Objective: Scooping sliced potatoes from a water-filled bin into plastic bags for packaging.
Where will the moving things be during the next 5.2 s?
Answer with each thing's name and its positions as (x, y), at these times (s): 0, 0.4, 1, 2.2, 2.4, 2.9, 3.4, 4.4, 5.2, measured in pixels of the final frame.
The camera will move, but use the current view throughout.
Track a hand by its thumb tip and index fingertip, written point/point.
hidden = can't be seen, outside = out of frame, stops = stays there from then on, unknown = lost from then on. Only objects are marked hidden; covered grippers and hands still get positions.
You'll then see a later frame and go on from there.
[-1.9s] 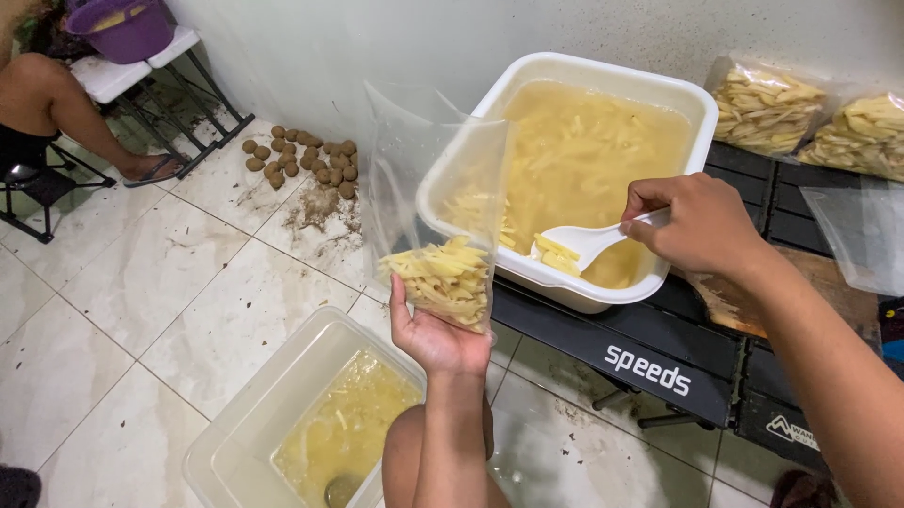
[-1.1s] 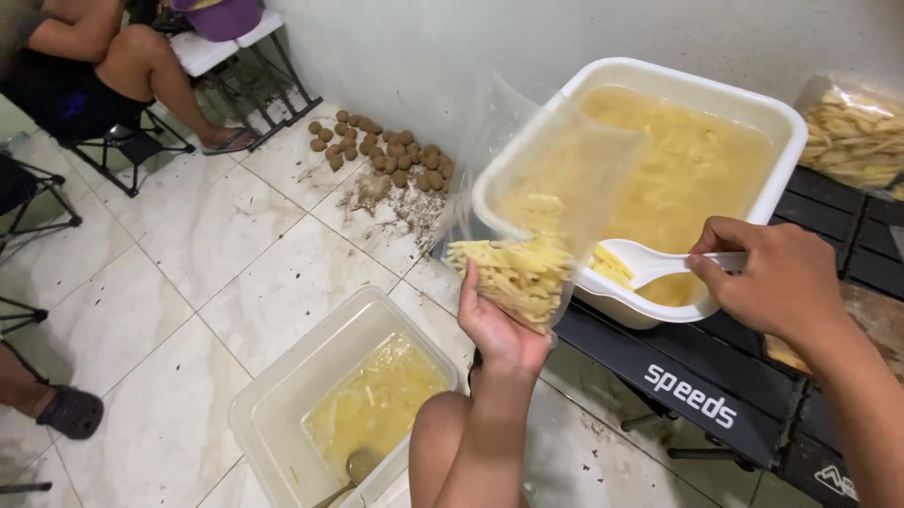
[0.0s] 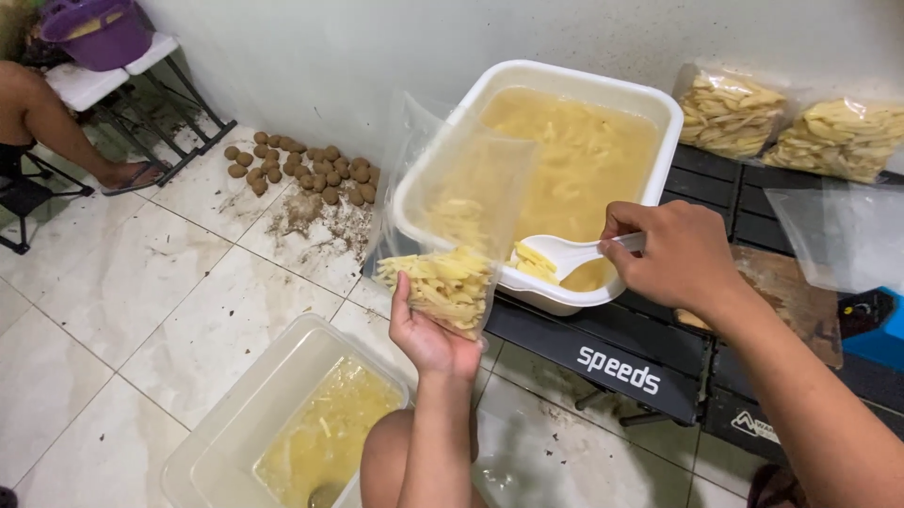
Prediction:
clear plastic bag partly filled with potato strips: (449, 229) (458, 231) (453, 232) (455, 229) (471, 228) (510, 235) (516, 246) (761, 289) (792, 330)
white plastic rice paddle: (585, 251) (590, 253) (585, 241) (624, 220) (658, 185) (679, 153) (579, 217) (888, 319) outside
scoop of yellow potato strips: (534, 261) (538, 261) (535, 256) (576, 221) (604, 188) (613, 166) (516, 248) (736, 316) (756, 374)
left hand: (401, 274)/(420, 250) (410, 277)/(427, 253) (408, 276)/(429, 256) (407, 275)/(427, 256) (410, 274)/(432, 252) (432, 277)/(463, 257) (467, 289)/(450, 245) (697, 345)/(643, 287) (722, 367)/(692, 319)
right hand: (609, 247)/(614, 246) (617, 253)/(620, 250) (608, 233)/(611, 237) (662, 218)/(660, 232) (698, 184)/(695, 189) (726, 136)/(732, 158) (605, 206)/(610, 221) outside outside

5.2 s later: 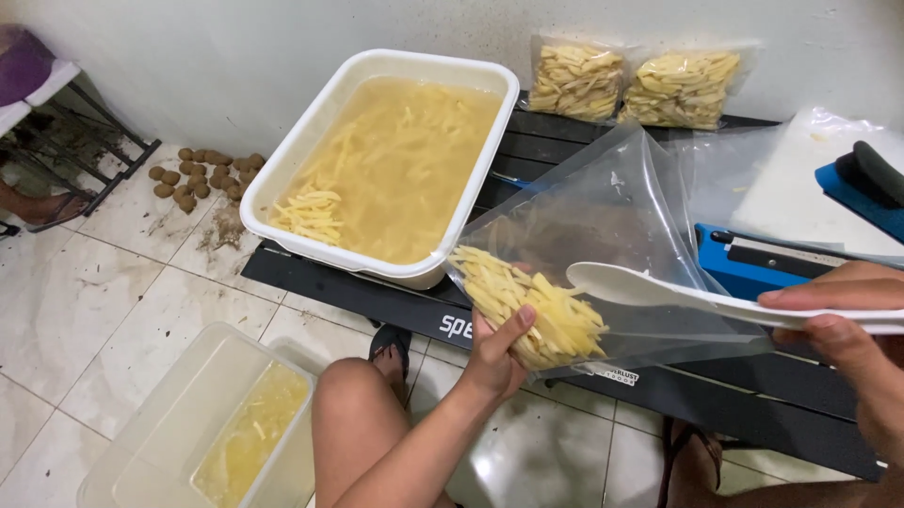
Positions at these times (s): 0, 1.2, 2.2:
clear plastic bag partly filled with potato strips: (593, 271) (619, 305) (619, 311)
white plastic rice paddle: (713, 302) (728, 336) (728, 346)
scoop of yellow potato strips: (568, 316) (571, 329) (572, 335)
left hand: (530, 314)/(522, 275) (558, 347)/(543, 289) (560, 348)/(546, 294)
right hand: (807, 304)/(770, 294) (826, 330)/(778, 328) (850, 361)/(794, 343)

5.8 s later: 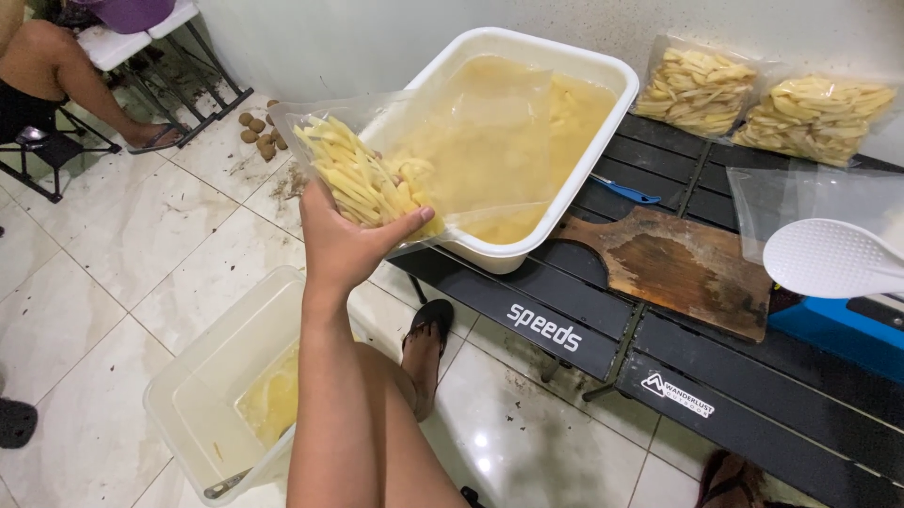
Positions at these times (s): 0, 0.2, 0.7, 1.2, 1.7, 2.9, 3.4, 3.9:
clear plastic bag partly filled with potato strips: (417, 162) (416, 162) (407, 163) (398, 159) (389, 160) (576, 266) (645, 323) (674, 333)
white plastic rice paddle: hidden hidden hidden (781, 276) (728, 271) hidden (764, 427) (802, 394)
left hand: (429, 213)/(379, 165) (426, 215)/(374, 165) (416, 218)/(361, 165) (410, 209)/(346, 170) (407, 212)/(340, 189) (526, 305)/(504, 241) (565, 355)/(568, 289) (596, 356)/(606, 308)

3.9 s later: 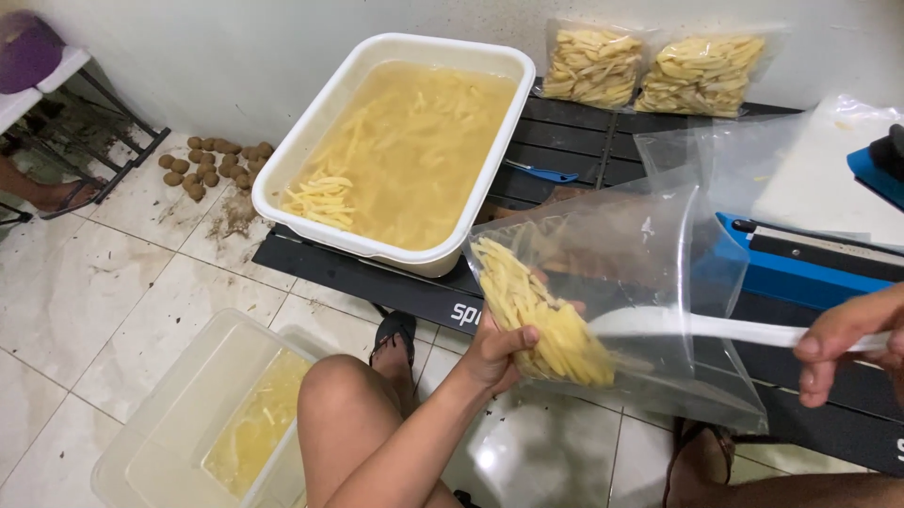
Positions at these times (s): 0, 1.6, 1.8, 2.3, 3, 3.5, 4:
clear plastic bag partly filled with potato strips: (605, 296) (326, 225) (210, 204) (241, 215) (234, 218) stops
white plastic rice paddle: (727, 329) (639, 140) (505, 103) (475, 128) (439, 157) (441, 173) (429, 149)
left hand: (536, 334)/(543, 285) (299, 293)/(287, 249) (203, 296)/(238, 252) (226, 300)/(234, 259) (227, 288)/(236, 254) (214, 289)/(245, 251) (217, 287)/(252, 252)
right hand: (872, 329)/(798, 341) (718, 164)/(712, 128) (537, 104)/(538, 95) (512, 78)/(503, 93) (453, 144)/(473, 149) (468, 154)/(478, 169) (468, 131)/(477, 144)

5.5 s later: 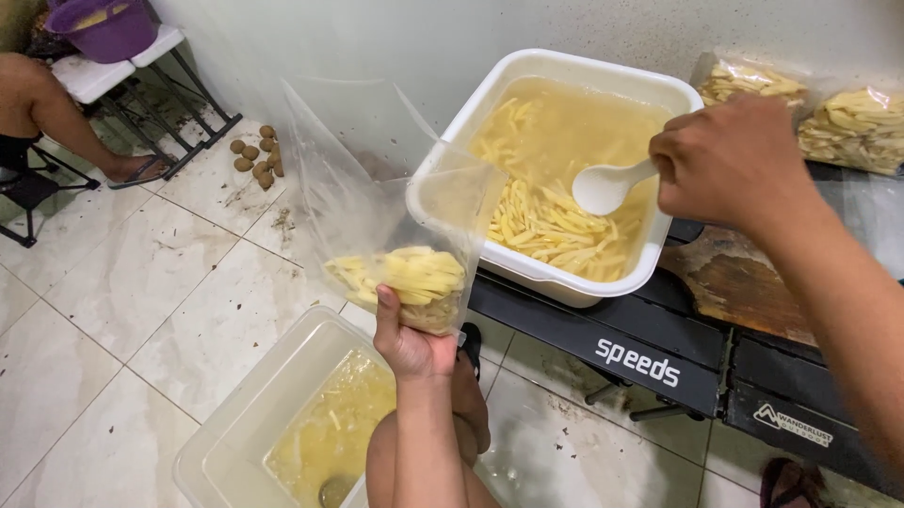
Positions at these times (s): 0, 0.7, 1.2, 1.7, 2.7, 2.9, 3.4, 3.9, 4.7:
clear plastic bag partly filled with potato strips: (395, 217) (395, 215) (393, 215) (395, 213) (396, 214) (393, 214) (408, 202) (465, 196) (465, 183)
white plastic rice paddle: (627, 176) (611, 196) (621, 191) (611, 197) (611, 209) (607, 211) (605, 210) (660, 200) (651, 227)
scoop of yellow potato strips: hidden (558, 209) (572, 206) (557, 215) (557, 229) (553, 232) (550, 227) (599, 205) (590, 237)
left hand: (382, 288)/(404, 254) (382, 286)/(404, 253) (384, 282)/(406, 249) (384, 281)/(407, 248) (385, 281)/(407, 247) (384, 281)/(405, 246) (396, 273)/(422, 242) (441, 267)/(462, 234) (446, 249)/(457, 215)
right hand: (697, 161)/(701, 186) (653, 185)/(639, 196) (670, 176)/(658, 184) (645, 189)/(640, 188) (654, 192)/(645, 203) (651, 198)/(641, 207) (654, 201)/(650, 221) (711, 187)/(700, 209) (694, 220)/(687, 221)

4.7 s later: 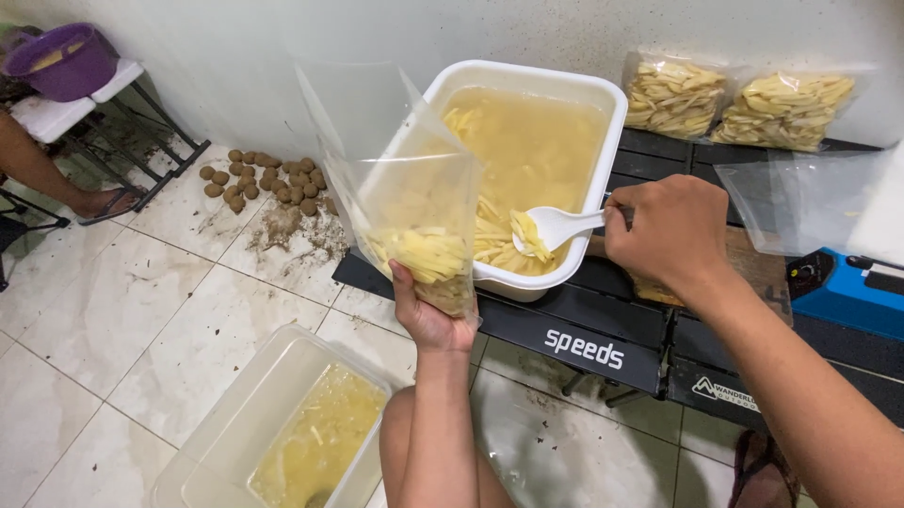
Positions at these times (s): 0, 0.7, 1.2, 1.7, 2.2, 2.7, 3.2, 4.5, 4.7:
clear plastic bag partly filled with potato strips: (404, 195) (566, 270) (712, 349) (737, 340) (746, 338) (751, 331) (751, 324) (742, 318) (757, 322)
white plastic rice paddle: (582, 222) (770, 221) outside outside (868, 367) outside outside (877, 367) (875, 354)
scoop of yellow potato strips: (528, 236) (694, 221) (822, 268) (841, 308) (763, 358) (803, 356) (745, 363) (728, 363) (739, 357)
left hand: (389, 260)/(402, 226) (509, 325)/(510, 285) (663, 390)/(637, 354) (690, 368)/(651, 338) (715, 372)/(664, 324) (714, 369)/(669, 320) (713, 374)/(676, 319) (698, 372)/(672, 323) (703, 369)/(683, 319)
right hand: (618, 212)/(614, 213) (826, 211)/(819, 234) outside outside outside outside outside outside/(887, 359) outside

